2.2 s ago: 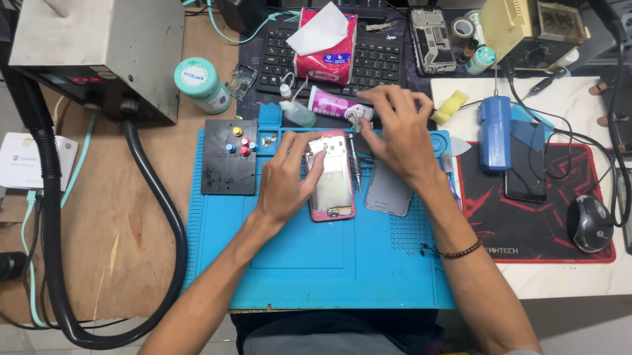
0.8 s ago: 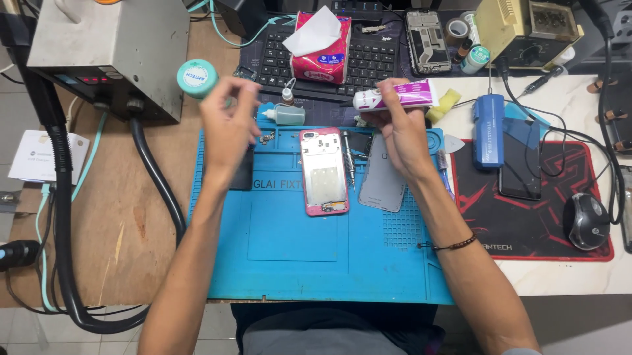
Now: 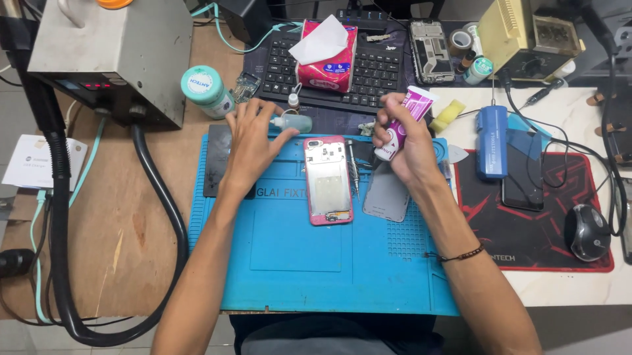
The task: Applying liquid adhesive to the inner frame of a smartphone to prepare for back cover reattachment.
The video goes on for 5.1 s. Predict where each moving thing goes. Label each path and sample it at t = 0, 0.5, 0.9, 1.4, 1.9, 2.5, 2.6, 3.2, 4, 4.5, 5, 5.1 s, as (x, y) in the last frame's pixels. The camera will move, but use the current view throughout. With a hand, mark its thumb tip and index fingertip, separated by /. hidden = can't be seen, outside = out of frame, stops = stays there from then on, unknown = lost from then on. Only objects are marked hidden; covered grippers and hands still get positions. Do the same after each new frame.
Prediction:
purple and white glue tube: (403, 123) (370, 140) (371, 139) (383, 133) (380, 132) (378, 135) (375, 136) (403, 125) (396, 126) (393, 128) stops
small translucent squeeze bottle with green liquid: (294, 123) (313, 131) (316, 134) (322, 140) (327, 147) (328, 150) (325, 146) (331, 149) stops
left hand: (294, 131)/(282, 118) (320, 137)/(317, 111) (324, 138)/(323, 112) (329, 141)/(334, 118) (333, 150)/(337, 126) (332, 151)/(337, 132) (330, 149)/(334, 127) (336, 154)/(339, 131) (337, 159)/(342, 135) stops
right hand: (391, 98)/(383, 98) (333, 152)/(333, 125) (335, 148)/(333, 131) (347, 133)/(341, 123) (344, 136)/(344, 127) (346, 132)/(347, 129) (341, 137)/(344, 135) (359, 123)/(357, 115) (358, 125)/(355, 117) (355, 126)/(348, 119) stops

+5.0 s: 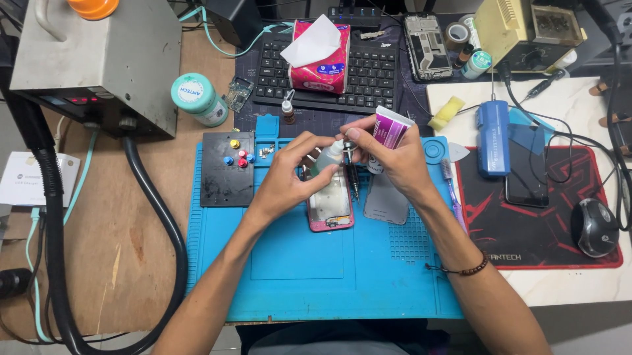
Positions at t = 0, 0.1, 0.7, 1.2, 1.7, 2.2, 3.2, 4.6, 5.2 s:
purple and white glue tube: (388, 133) (387, 133) (379, 137) (396, 130) (384, 125) (362, 133) (377, 114) (411, 96) (403, 140)
small translucent squeeze bottle with green liquid: (329, 159) (329, 159) (323, 152) (304, 122) stops
pink smartphone frame: (330, 189) (330, 189) (330, 189) (330, 189) (330, 189) (330, 189) (330, 189) (327, 176) (318, 181)
small black glue tube cap: hidden hidden hidden (352, 164) (333, 146) (312, 142) hidden hidden hidden
left hand: (335, 167)/(338, 140) (334, 167)/(339, 141) (331, 159)/(334, 132) (306, 130)/(305, 109) (322, 148)/(326, 127) (311, 136)/(317, 154) (281, 165)/(294, 144) (329, 160)/(318, 149) (310, 150)/(332, 133)
right hand: (349, 132)/(344, 125) (347, 132)/(342, 125) (341, 137)/(338, 123) (401, 102)/(371, 120) (405, 101)/(368, 116) (372, 116)/(342, 123) (377, 112)/(367, 89) (412, 98)/(407, 75) (418, 130)/(395, 124)

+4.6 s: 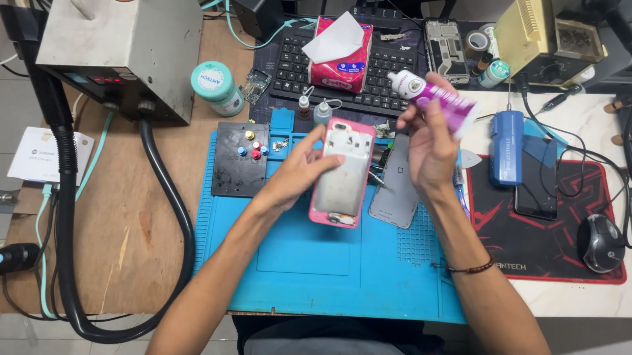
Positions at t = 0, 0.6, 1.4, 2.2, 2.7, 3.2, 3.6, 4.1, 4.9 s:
purple and white glue tube: (433, 99) (422, 141) (422, 175) stops
pink smartphone frame: (342, 173) (332, 177) (336, 190) stops
left hand: (346, 157)/(336, 145) (327, 146)/(349, 130) (342, 156)/(371, 151) (343, 156)/(374, 150) (342, 156)/(375, 150) (343, 156)/(376, 151) (342, 156)/(375, 150) stops
right hand: (435, 100)/(430, 77) (439, 133)/(414, 125) (432, 165)/(422, 155) (425, 167)/(417, 156) stops

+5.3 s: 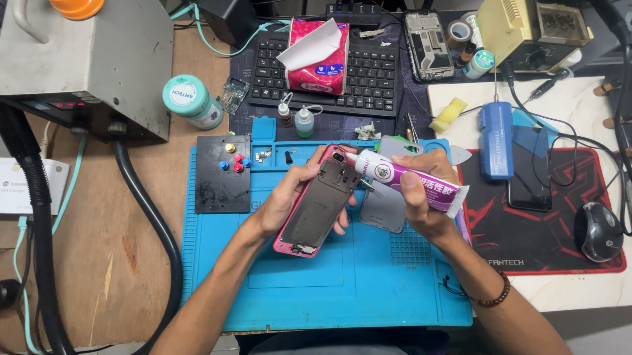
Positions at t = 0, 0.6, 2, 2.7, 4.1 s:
left hand: (316, 168)/(352, 156) (315, 167)/(353, 154) (310, 163)/(347, 145) (306, 160)/(346, 140) (303, 161)/(346, 147)

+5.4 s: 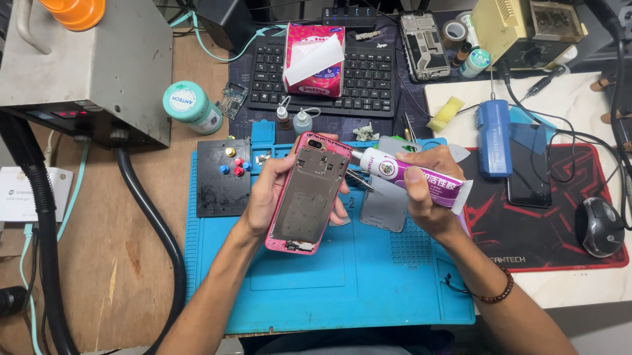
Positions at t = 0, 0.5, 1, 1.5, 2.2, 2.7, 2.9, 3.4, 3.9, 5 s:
purple and white glue tube: (414, 177) (413, 177) (412, 178) (409, 181) (434, 169) (401, 172) (406, 184) stops
pink smartphone frame: (308, 193) (307, 193) (307, 193) (306, 191) (299, 185) (328, 166) (330, 171) (331, 171) (329, 171) (327, 167)
left hand: (297, 159)/(341, 151) (293, 158)/(337, 146) (293, 157)/(337, 146) (291, 155)/(339, 154) (283, 141)/(334, 151) (333, 171)/(332, 148) (338, 175)/(337, 150) (339, 176)/(340, 152) (340, 173)/(342, 146) (336, 171)/(332, 140)
right hand: (413, 165)/(408, 160) (413, 166)/(408, 160) (411, 168)/(405, 161) (408, 171)/(404, 162) (427, 158)/(425, 151) (392, 176)/(389, 150) (396, 185)/(393, 163) stops

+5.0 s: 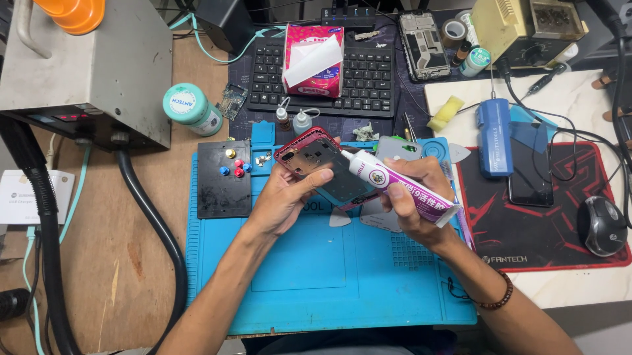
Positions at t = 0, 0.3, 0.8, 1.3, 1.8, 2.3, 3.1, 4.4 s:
pink smartphone frame: (326, 168) (324, 167) (321, 166) (319, 164) (317, 163) (314, 161) (310, 158) (305, 156)
left hand: (335, 172)/(331, 141) (334, 171)/(330, 138) (331, 171)/(328, 137) (327, 171)/(322, 134) (324, 170)/(318, 133) (322, 168)/(313, 131) (317, 163)/(308, 126) (310, 160)/(304, 130)

